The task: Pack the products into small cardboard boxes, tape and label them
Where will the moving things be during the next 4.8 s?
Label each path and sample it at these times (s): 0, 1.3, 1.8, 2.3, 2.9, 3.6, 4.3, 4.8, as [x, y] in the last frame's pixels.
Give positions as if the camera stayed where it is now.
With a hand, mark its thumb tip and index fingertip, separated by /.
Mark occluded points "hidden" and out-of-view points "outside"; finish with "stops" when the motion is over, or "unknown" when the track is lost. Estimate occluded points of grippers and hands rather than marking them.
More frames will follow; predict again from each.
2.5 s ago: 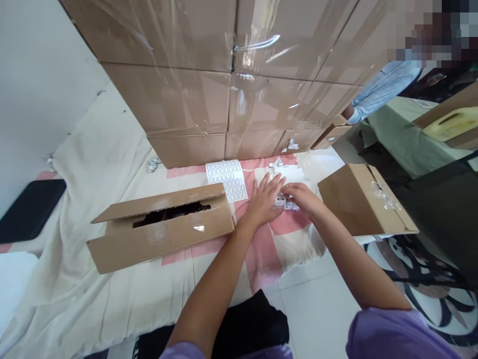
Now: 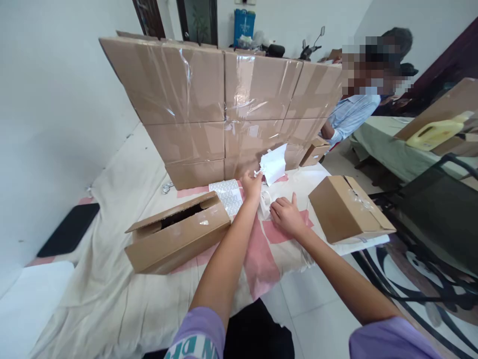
long brown cardboard box: [179, 234] [179, 234] [179, 234] [179, 234] [179, 234] [185, 238] [193, 231] [171, 229]
white paper stack with stuck scraps: [273, 164] [280, 186] [280, 186] [280, 186] [280, 186] [280, 186] [280, 186] [276, 178]
left hand: [260, 171]/[255, 170] [276, 222]/[269, 191] [276, 223]/[270, 191] [272, 205]/[266, 193] [155, 261]/[169, 253] [187, 222]/[190, 219] [191, 230]/[184, 211] [165, 225]/[150, 208]
right hand: [273, 208]/[273, 214] [278, 221]/[279, 225] [274, 223]/[280, 226] [292, 234]/[302, 246] [223, 229]/[231, 208] [203, 218]/[200, 197] [227, 214]/[228, 199] [270, 188]/[279, 171]

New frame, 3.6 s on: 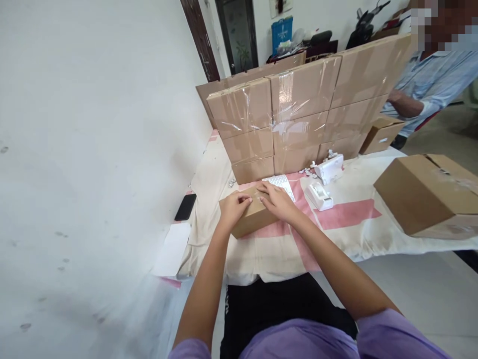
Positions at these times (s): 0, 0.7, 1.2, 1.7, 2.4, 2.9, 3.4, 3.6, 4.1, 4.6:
long brown cardboard box: [250, 210] [254, 207] [239, 207] [238, 206] [238, 206] [236, 207] stops
white paper stack with stuck scraps: [329, 167] [329, 167] [326, 167] [356, 180] [347, 175] [339, 172] [342, 176] [339, 175] [345, 178] [347, 178]
left hand: [250, 199]/[252, 198] [254, 205]/[247, 193] [237, 201]/[226, 191] [240, 200]/[233, 194] stops
right hand: [261, 197]/[258, 182] [279, 195]/[279, 184] [321, 177]/[329, 160] [378, 184]/[375, 182] [354, 188]/[371, 170] [356, 188]/[358, 171] [350, 192]/[353, 184] [354, 191]/[353, 193] [365, 188]/[368, 192] [355, 184]/[363, 190]

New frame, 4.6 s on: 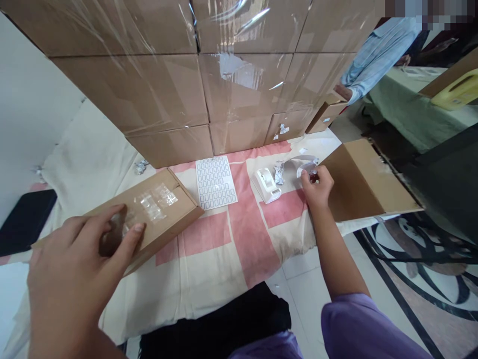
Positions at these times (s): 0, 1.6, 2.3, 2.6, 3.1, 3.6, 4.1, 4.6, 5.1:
white paper stack with stuck scraps: [300, 166] [292, 161] [294, 163] [292, 161] [295, 162] [280, 142] [281, 143] [286, 144] [286, 144]
left hand: [137, 223]/[123, 209] [232, 210]/[233, 216] [279, 174]/[282, 175] [281, 173]/[280, 180] [261, 149]/[262, 157] [244, 163]/[247, 169] [240, 160]/[242, 167] [247, 154]/[250, 162] [217, 226]/[229, 218]
right hand: [304, 172]/[310, 180] [279, 184]/[274, 178] [282, 179]/[283, 179] [281, 180]/[282, 181] [289, 172]/[286, 168] [279, 157]/[279, 154] [289, 143]/[289, 138] [249, 159]/[254, 156] [231, 217]/[226, 221]

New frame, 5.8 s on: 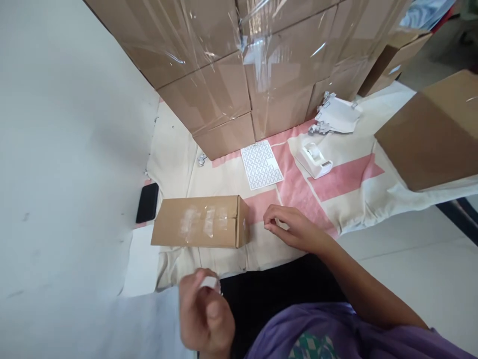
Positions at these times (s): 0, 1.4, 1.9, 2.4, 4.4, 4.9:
long brown cardboard box: [200, 221] hidden [361, 236] [470, 142] [392, 86] [392, 86]
small brown cardboard box: hidden hidden hidden hidden [172, 102] [102, 201]
pastel soft pack of wipes: hidden [178, 134] [178, 134] [178, 134] [170, 129] [186, 150]
right hand: [266, 225]/[268, 229] [247, 237]/[253, 186] [403, 298]/[450, 250] [475, 193]/outside [156, 110]/[154, 104] [164, 240]/[157, 233]

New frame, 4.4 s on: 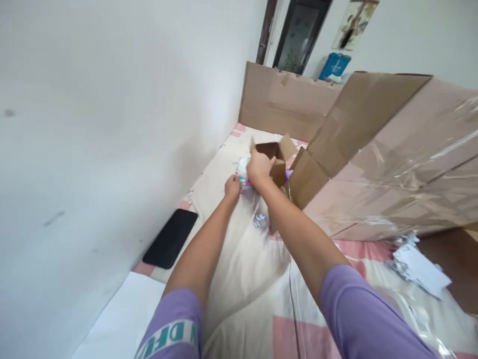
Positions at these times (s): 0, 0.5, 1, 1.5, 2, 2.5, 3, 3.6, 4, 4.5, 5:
small brown cardboard box: [272, 162] hidden hidden outside outside outside outside outside outside outside outside
pastel soft pack of wipes: [243, 174] [258, 210] [285, 282] outside outside outside outside outside outside stops

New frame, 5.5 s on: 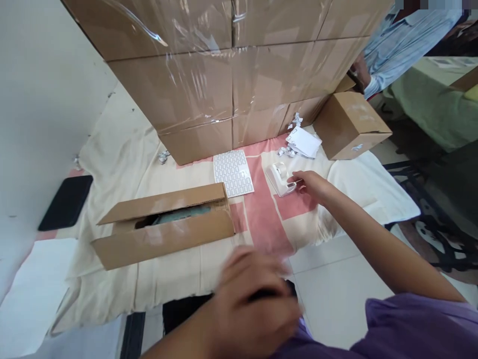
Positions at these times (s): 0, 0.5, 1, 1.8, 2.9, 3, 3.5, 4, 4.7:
small brown cardboard box: [166, 226] [166, 226] [166, 226] [166, 226] [184, 215] [183, 216] [189, 218] stops
left hand: [278, 274]/[287, 269] [295, 190]/[288, 162] [293, 185]/[288, 162] [209, 331]/[218, 339] [187, 223]/[179, 192] [185, 219]/[177, 192] [204, 176]/[202, 170] [242, 161]/[237, 166] [244, 162]/[238, 168]
right hand: [291, 173]/[291, 182] [291, 177]/[299, 184] [303, 196]/[305, 205] [239, 232]/[249, 197] unknown

